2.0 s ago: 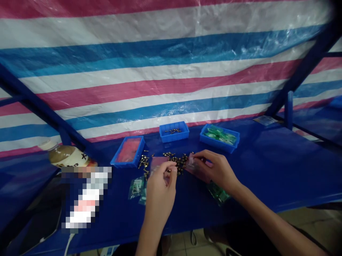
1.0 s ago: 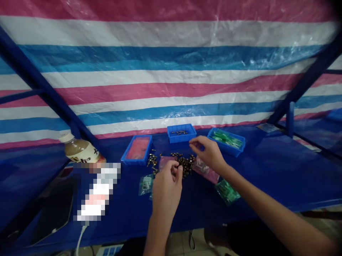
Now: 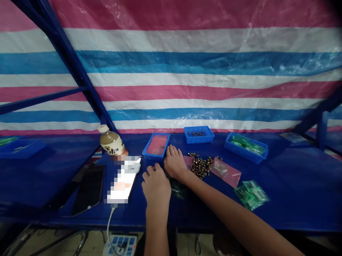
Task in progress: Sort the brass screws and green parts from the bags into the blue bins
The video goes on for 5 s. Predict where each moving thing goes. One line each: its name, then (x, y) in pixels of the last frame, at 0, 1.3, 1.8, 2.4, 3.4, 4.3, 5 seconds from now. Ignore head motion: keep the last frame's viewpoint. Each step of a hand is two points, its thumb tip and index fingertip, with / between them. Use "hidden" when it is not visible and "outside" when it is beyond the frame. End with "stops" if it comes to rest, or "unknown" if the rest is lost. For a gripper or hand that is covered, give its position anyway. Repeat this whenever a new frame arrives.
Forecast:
blue bin holding brass screws: (199, 134) (199, 134) (196, 135) (193, 142) (196, 142) stops
left hand: (160, 172)/(158, 167) (174, 168)/(164, 161) (176, 168)/(167, 162) (179, 170)/(170, 163) (181, 170)/(173, 164) (198, 161)/(200, 162) (218, 167)/(215, 165)
right hand: (165, 158)/(167, 148) (179, 157)/(185, 149) (203, 137)/(197, 133) (198, 148)/(191, 147) (212, 147)/(209, 145) (214, 162)/(214, 160) (219, 170)/(215, 167)

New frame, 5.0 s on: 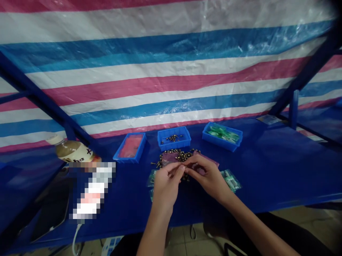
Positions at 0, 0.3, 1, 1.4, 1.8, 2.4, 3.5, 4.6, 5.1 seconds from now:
left hand: (185, 166)/(185, 163) (184, 165)/(184, 164) (172, 158)/(174, 161) (176, 159)/(177, 162) (175, 159)/(175, 162) (168, 160)/(169, 161) (169, 161)/(170, 161) (182, 164)/(187, 169) (180, 161)/(182, 167)
right hand: (186, 169)/(183, 165) (188, 170)/(184, 167) (188, 142)/(185, 136) (194, 147)/(193, 147) (194, 146)/(196, 147) (196, 147)/(196, 148) (181, 149)/(181, 152) (184, 169)/(182, 168) (185, 149)/(183, 148)

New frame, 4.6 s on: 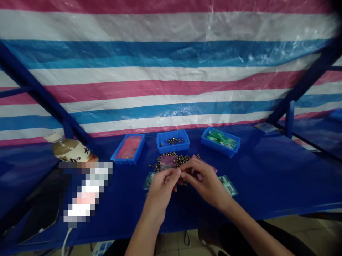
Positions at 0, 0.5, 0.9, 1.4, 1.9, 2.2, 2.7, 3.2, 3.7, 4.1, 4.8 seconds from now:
pink plastic bag of parts: (168, 164) (168, 164) (168, 164) (168, 164) (174, 151) (165, 148) (155, 151) (199, 147) (193, 153) (191, 156) (199, 169)
left hand: (181, 168)/(185, 173) (179, 165)/(181, 171) (149, 167)/(148, 164) (171, 175)/(161, 171) (170, 168)/(167, 173) (157, 161)/(150, 164) (146, 161)/(134, 155) (176, 167)/(175, 167) (185, 171)/(182, 172) (188, 173)/(188, 178) (197, 192)/(189, 199)
right hand: (183, 173)/(181, 172) (184, 153)/(182, 152) (183, 154)/(179, 155) (190, 165)/(188, 166) (180, 177)/(176, 171) (181, 173)/(177, 169) (190, 160)/(186, 159) (192, 158)/(191, 163) (187, 163)/(186, 166) (190, 160)/(191, 169) (188, 169)/(190, 170)

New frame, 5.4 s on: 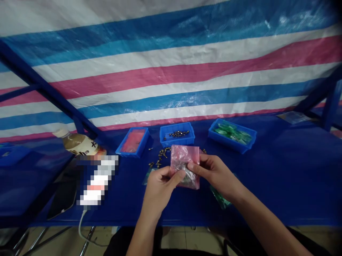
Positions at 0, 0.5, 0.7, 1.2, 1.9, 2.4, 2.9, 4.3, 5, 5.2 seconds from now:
pink plastic bag of parts: (185, 167) (175, 174) (177, 186) (134, 140) (134, 139) hidden hidden (132, 141) stops
pink plastic bag of parts: (209, 162) (209, 162) (209, 162) (209, 162) (209, 162) (209, 162) (209, 162) (197, 164) (187, 163) (183, 162)
pile of brass screws: (183, 159) (183, 159) (183, 159) (183, 159) (183, 159) (183, 159) (183, 159) (180, 162) (173, 162) (173, 161)
green bag full of parts: (221, 198) (221, 198) (221, 198) (221, 198) (221, 198) (221, 198) (221, 198) (205, 188) (193, 183) (193, 182)
small green bag of parts: (149, 176) (149, 176) (149, 176) (149, 176) (149, 176) (149, 176) (149, 176) (163, 166) hidden hidden
translucent green bag of parts: (156, 196) (156, 196) (156, 196) (156, 196) (156, 196) (156, 196) (156, 196) (164, 171) (168, 171) (170, 170)
left hand: (183, 172)/(182, 178) (173, 171)/(170, 174) (172, 189)/(172, 189) (136, 145)/(134, 143) (127, 146)/(135, 136) (142, 131)/(141, 124) (144, 133)/(143, 123) (173, 172)/(166, 149) (178, 177)/(168, 149) (182, 176)/(173, 147)
right hand: (189, 166)/(183, 164) (184, 187)/(187, 186) (187, 183)/(193, 184) (187, 176)/(183, 179) (185, 175)/(181, 173) (194, 160)/(188, 156) (207, 146)/(202, 140) (191, 162)/(189, 146) (177, 158)/(172, 148) (182, 154)/(173, 147)

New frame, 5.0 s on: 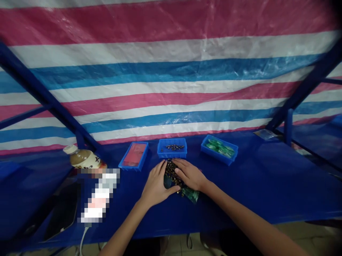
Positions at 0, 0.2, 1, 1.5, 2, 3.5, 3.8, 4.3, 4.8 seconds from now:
pile of brass screws: (173, 174) (173, 173) (171, 173) (177, 189) stops
left hand: (177, 188)/(168, 162) (180, 187)/(171, 160) (162, 167)/(163, 161) (162, 167)/(163, 161) (159, 155)/(162, 153) (177, 170)/(178, 167) (179, 173)/(179, 171) (177, 169)/(177, 167) (175, 170)/(175, 170)
right hand: (176, 171)/(171, 161) (181, 166)/(172, 160) (177, 173)/(174, 171) (178, 169)/(176, 169) (185, 152)/(184, 153) (180, 170)/(176, 163) (179, 173)/(171, 165) (180, 169)/(177, 167) (179, 172)/(177, 171)

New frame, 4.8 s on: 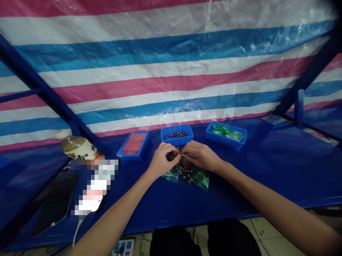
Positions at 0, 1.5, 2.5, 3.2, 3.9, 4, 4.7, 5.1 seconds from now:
left hand: (179, 155)/(180, 156) (174, 147)/(175, 148) (178, 149)/(178, 150) (179, 150)/(179, 149) (173, 147)/(175, 141) (173, 147)/(175, 142) (175, 148)/(178, 147) (179, 150)/(180, 152)
right hand: (184, 156)/(181, 157) (180, 155)/(179, 153) (182, 149)/(178, 147) (183, 149)/(178, 148) (188, 140)/(186, 139) (187, 147)/(183, 146) (186, 146)/(182, 146) (182, 154)/(176, 148)

